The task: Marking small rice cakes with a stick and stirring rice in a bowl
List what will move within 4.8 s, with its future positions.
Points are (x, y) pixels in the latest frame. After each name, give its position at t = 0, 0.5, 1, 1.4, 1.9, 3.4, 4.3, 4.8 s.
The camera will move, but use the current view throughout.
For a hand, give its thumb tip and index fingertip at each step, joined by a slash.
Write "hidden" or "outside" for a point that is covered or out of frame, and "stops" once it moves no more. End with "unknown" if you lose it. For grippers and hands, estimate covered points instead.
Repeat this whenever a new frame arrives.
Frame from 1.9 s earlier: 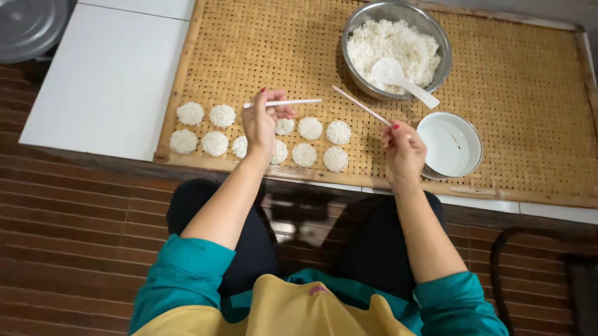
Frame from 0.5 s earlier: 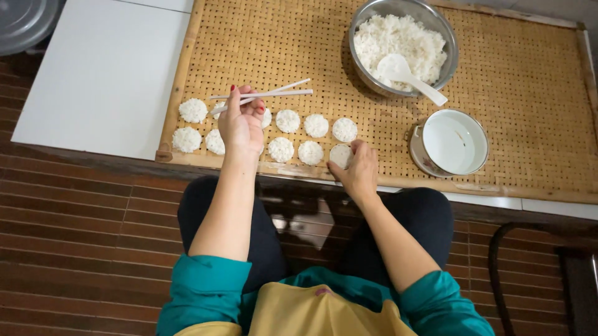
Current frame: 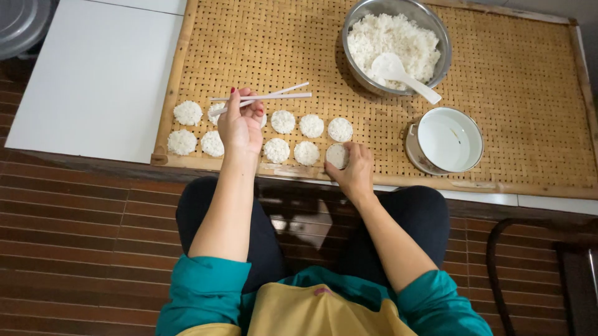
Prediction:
white chopstick: (262, 97) (261, 97) (262, 96) (265, 97) (270, 97) (287, 103) (296, 108) (336, 112)
white chopstick: (262, 97) (260, 97) (261, 97) (264, 98) (270, 98) (287, 104) (298, 107) (333, 112)
small ring mold: (337, 156) (338, 156) (338, 156) (349, 155) (374, 156) (365, 152) stops
white plastic rice paddle: (402, 75) (402, 75) (402, 75) (402, 75) (402, 75) (402, 75) (402, 75) (395, 54)
left hand: (230, 89)/(244, 91) (229, 89)/(243, 91) (230, 89)/(244, 91) (232, 90)/(246, 92) (237, 89)/(251, 90) (257, 90)/(271, 94) (276, 90)/(288, 97) (324, 86)/(329, 90)
right hand: (326, 166)/(345, 148) (329, 168)/(345, 147) (326, 164)/(345, 152) (336, 160)/(357, 143) (355, 168)/(371, 142) (415, 142)/(423, 136) (418, 134)/(426, 136) (411, 65)/(404, 57)

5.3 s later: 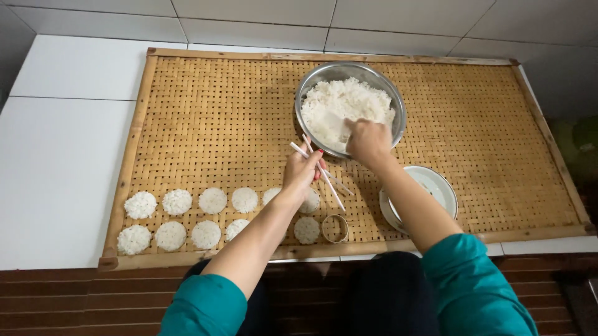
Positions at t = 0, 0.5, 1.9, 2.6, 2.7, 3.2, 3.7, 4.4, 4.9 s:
white plastic rice paddle: (344, 128) (335, 130) (336, 133) (347, 135) (346, 134) (341, 124) (343, 132) (342, 127) (353, 120)
right hand: (360, 134)/(350, 128) (365, 128)/(343, 120) (349, 143)/(346, 131) (360, 146)/(359, 136) (363, 147)/(360, 136) (353, 138)/(350, 129) (355, 145)/(353, 135) (364, 130)/(349, 119) (370, 134)/(362, 127)

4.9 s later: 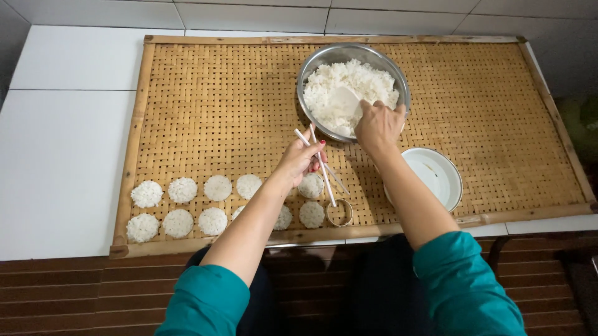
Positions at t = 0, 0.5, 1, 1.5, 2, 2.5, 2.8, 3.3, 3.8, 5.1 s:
white chopstick: (328, 163) (330, 165) (329, 165) (317, 166) (269, 174) (298, 190) (305, 192) (300, 188) (302, 193) (309, 189)
white chopstick: (320, 164) (322, 165) (321, 165) (311, 166) (272, 177) (302, 194) (309, 195) (305, 188) (312, 195) (376, 187)
white plastic rice paddle: (353, 104) (335, 115) (345, 116) (353, 121) (356, 176) (353, 194) (354, 194) (368, 183) (350, 114) (364, 121)
left hand: (324, 140)/(312, 124) (325, 142)/(313, 126) (325, 143)/(314, 125) (313, 142)/(303, 126) (262, 157)/(260, 145) (298, 177)/(297, 166) (306, 180)/(307, 167) (305, 180)/(306, 165) (313, 187)/(316, 170) (314, 180)/(317, 177)
right hand: (372, 117)/(363, 111) (350, 124)/(343, 118) (365, 130)/(356, 119) (369, 139)/(364, 126) (377, 189)/(372, 176) (375, 205)/(367, 195) (377, 205)/(369, 195) (385, 199)/(382, 190) (369, 127)/(362, 119) (383, 187)/(376, 182)

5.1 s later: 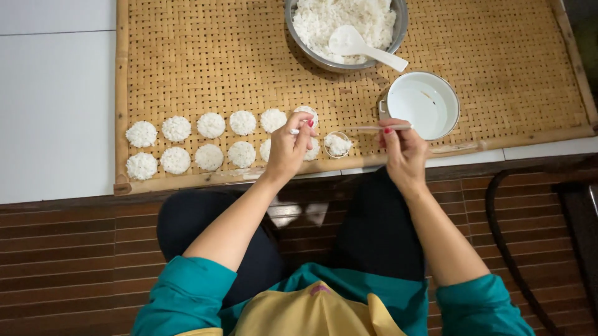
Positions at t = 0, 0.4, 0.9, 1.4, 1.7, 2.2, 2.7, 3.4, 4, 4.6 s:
white chopstick: (305, 133) (307, 135) (311, 142) (313, 143) stops
white chopstick: (378, 128) (367, 139) (372, 146) (368, 150) (367, 147) (371, 149) (363, 154) (370, 162) (362, 161) (370, 160)
left hand: (309, 123)/(313, 118) (310, 123)/(316, 124) (315, 131)/(321, 132) (316, 133)/(322, 132) (318, 135)/(323, 135) (316, 134)/(322, 135) (319, 136)/(324, 138) (319, 134)/(325, 139) (325, 139)/(330, 142) (320, 135)/(328, 138)
right hand: (386, 128)/(378, 122) (379, 135)/(371, 136) (379, 145)/(372, 143) (375, 152)/(369, 150) (374, 151)/(367, 152) (377, 153)/(372, 158) (369, 157)/(362, 159) (376, 163)/(369, 166) (367, 164)/(362, 166) (376, 163)/(371, 166)

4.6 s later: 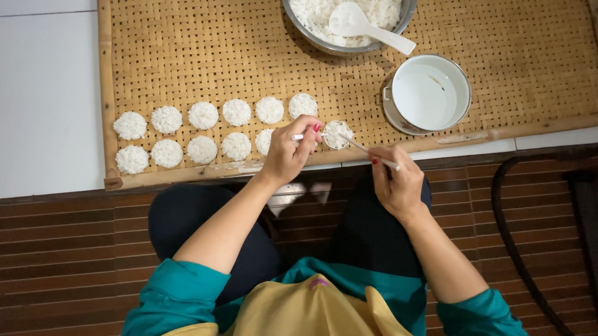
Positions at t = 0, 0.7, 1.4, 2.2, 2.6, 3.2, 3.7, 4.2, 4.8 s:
white chopstick: (369, 151) (364, 156) (371, 151) (370, 142) (367, 147) (365, 146) (356, 149) (361, 152) (355, 154)
right hand: (375, 155)/(370, 157) (368, 159)/(361, 156) (377, 158)/(372, 153) (375, 147)/(369, 142) (372, 152)/(364, 149) (371, 151)/(361, 146) (360, 154)/(351, 150) (368, 156)/(360, 154) (357, 158)/(350, 153)

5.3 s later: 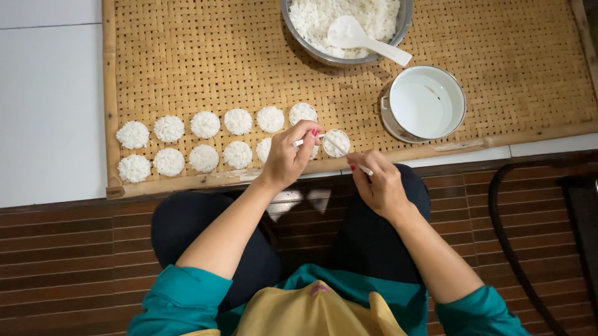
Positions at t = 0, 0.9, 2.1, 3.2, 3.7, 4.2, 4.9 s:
white chopstick: (311, 139) (313, 141) (320, 149) (308, 142) stops
white chopstick: (349, 157) (359, 166) (369, 165) (361, 162) (353, 165) (365, 156) (368, 155)
left hand: (314, 130)/(323, 132) (319, 133)/(326, 137) (328, 142)/(334, 147) (313, 133)/(325, 133) stops
right hand: (353, 163)/(347, 160) (363, 169)/(356, 165) (372, 167)/(367, 167) (366, 165)/(361, 164) (357, 168)/(352, 165) (370, 160)/(363, 156) (371, 157)/(364, 158)

